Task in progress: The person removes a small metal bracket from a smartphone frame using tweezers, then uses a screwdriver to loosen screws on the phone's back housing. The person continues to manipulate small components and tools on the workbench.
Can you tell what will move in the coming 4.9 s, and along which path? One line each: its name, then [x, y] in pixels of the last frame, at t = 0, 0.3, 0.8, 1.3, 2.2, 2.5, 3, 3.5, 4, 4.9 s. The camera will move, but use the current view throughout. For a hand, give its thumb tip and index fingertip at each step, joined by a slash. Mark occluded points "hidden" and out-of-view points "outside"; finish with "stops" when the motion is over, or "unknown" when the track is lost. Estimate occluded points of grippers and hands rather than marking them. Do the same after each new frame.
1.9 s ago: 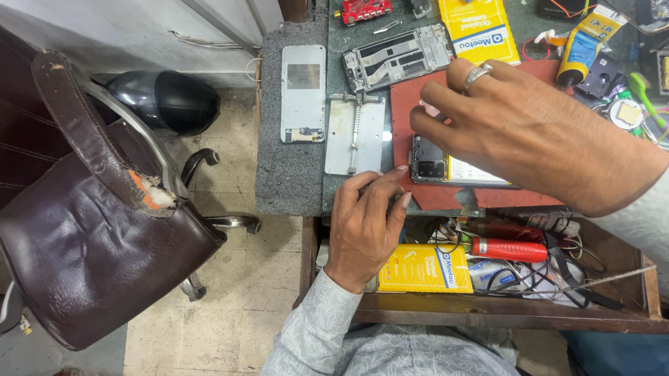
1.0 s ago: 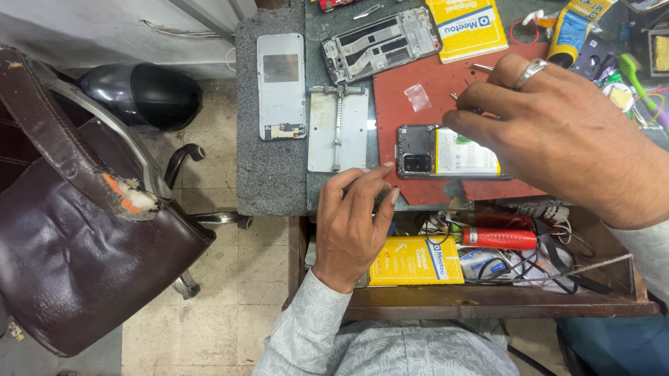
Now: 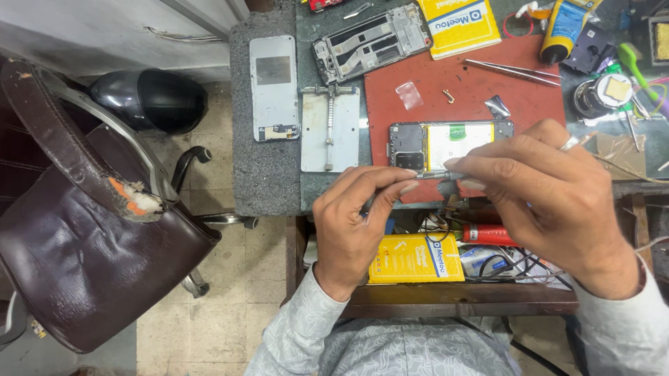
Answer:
silver precision screwdriver: [439, 175] [436, 179] [450, 175] [455, 173] [534, 102] [547, 96] stops
metal tweezers: [514, 72] [514, 72] [514, 72] [514, 72] [514, 72] [503, 70] [491, 55] [480, 138] [469, 222] [458, 164]
left hand: [406, 184]/[404, 172] [405, 180]/[408, 171] [391, 181]/[397, 158] [376, 187]/[373, 163] [383, 193]/[373, 189] [379, 195]/[373, 187] [384, 195]/[382, 178] [401, 199]/[396, 179] [431, 232]/[442, 199] [396, 184]/[407, 150]
right hand: [496, 179]/[461, 160] [493, 188]/[461, 170] [491, 189]/[470, 172] [490, 185]/[460, 166] [561, 106]/[548, 100] [536, 87]/[523, 76] [506, 69]/[501, 51] [549, 101]/[546, 78] [503, 227]/[486, 206] [508, 178]/[472, 157]

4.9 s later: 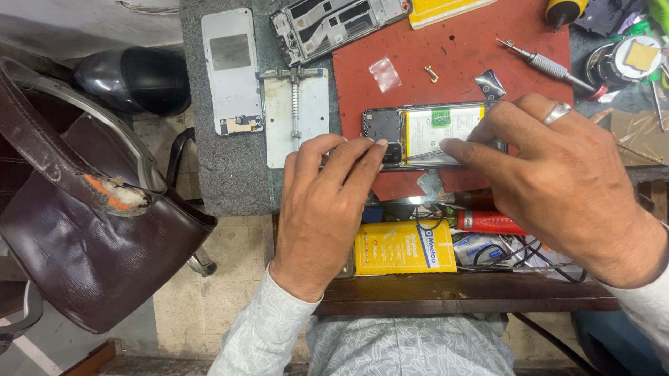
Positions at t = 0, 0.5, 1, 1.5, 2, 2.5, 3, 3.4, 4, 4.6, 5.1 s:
left hand: [368, 180]/[378, 142] [368, 182]/[379, 141] [388, 173]/[383, 145] [381, 168]/[374, 160] [381, 155]/[373, 155] [383, 154]/[376, 155] [382, 151]/[374, 155] [382, 150]/[374, 151] [381, 149]/[372, 154] [381, 158]/[373, 160] [380, 156]/[371, 158]
right hand: [498, 170]/[456, 147] [495, 160]/[456, 146] [493, 166]/[454, 144] [469, 173]/[454, 145] [475, 169]/[457, 146] [478, 171]/[459, 139] [461, 174]/[456, 134] [489, 153]/[453, 137] [488, 146]/[453, 136] [476, 173]/[451, 150] [487, 168]/[455, 149]

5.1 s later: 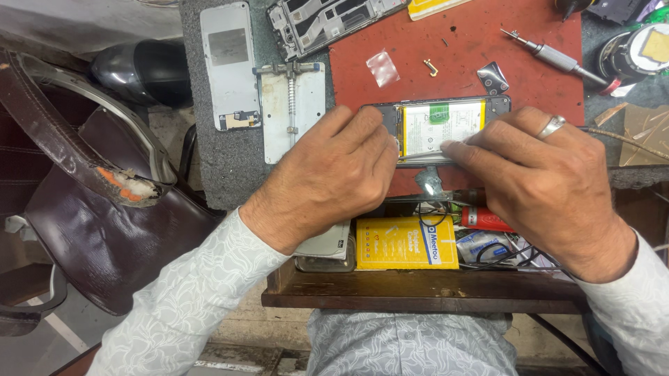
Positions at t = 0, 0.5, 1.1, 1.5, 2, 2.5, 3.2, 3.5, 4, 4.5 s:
metal tweezers: [439, 154] [439, 154] [437, 187] [427, 188] [409, 196] [404, 198] [404, 195] [403, 200] [401, 196] [399, 193]
left hand: [374, 153]/[365, 155] [368, 152]/[364, 149] [373, 148]/[364, 150] [374, 152]/[365, 148] [372, 150]/[360, 150] [373, 156]/[365, 147] [367, 154]/[361, 147] [371, 157]/[362, 151] [368, 157]/[361, 148] [364, 151]/[358, 142]
right hand: [485, 166]/[451, 146] [479, 163]/[451, 147] [469, 201]/[451, 179] [452, 206]/[438, 185] [419, 219]/[418, 199] [408, 218]/[410, 202] [410, 216]/[408, 196] [410, 217]/[410, 203] [409, 213]/[406, 197] [410, 215]/[404, 192]

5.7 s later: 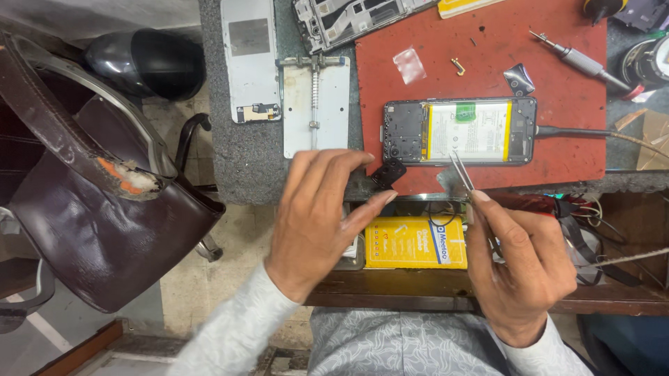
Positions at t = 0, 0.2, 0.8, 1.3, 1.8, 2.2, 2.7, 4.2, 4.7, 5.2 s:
silver precision screwdriver: [584, 63] [584, 63] [584, 63] [584, 63] [584, 63] [581, 61] [546, 63] [408, 123] stops
metal tweezers: [469, 189] [468, 191] [469, 197] [568, 150] [587, 98] [572, 95] [572, 95] hidden hidden hidden
small black camera cover bracket: [388, 173] [396, 181] [400, 177] [384, 164] [382, 62] stops
left hand: [388, 196]/[366, 155] [380, 188]/[365, 162] [414, 198]/[378, 168] [399, 179]/[355, 150] [387, 75]/[367, 29] [316, 108]/[314, 110] [341, 169]/[335, 164] [333, 190]/[324, 177] [331, 194]/[324, 179] [328, 194]/[327, 178]
right hand: [477, 211]/[484, 196] [477, 215]/[483, 196] [478, 220]/[487, 203] [572, 184]/[584, 167] [619, 124]/[617, 115] [597, 77]/[597, 61] [578, 92]/[542, 72] [455, 159]/[399, 122] [453, 160]/[406, 115] [452, 166]/[404, 113]

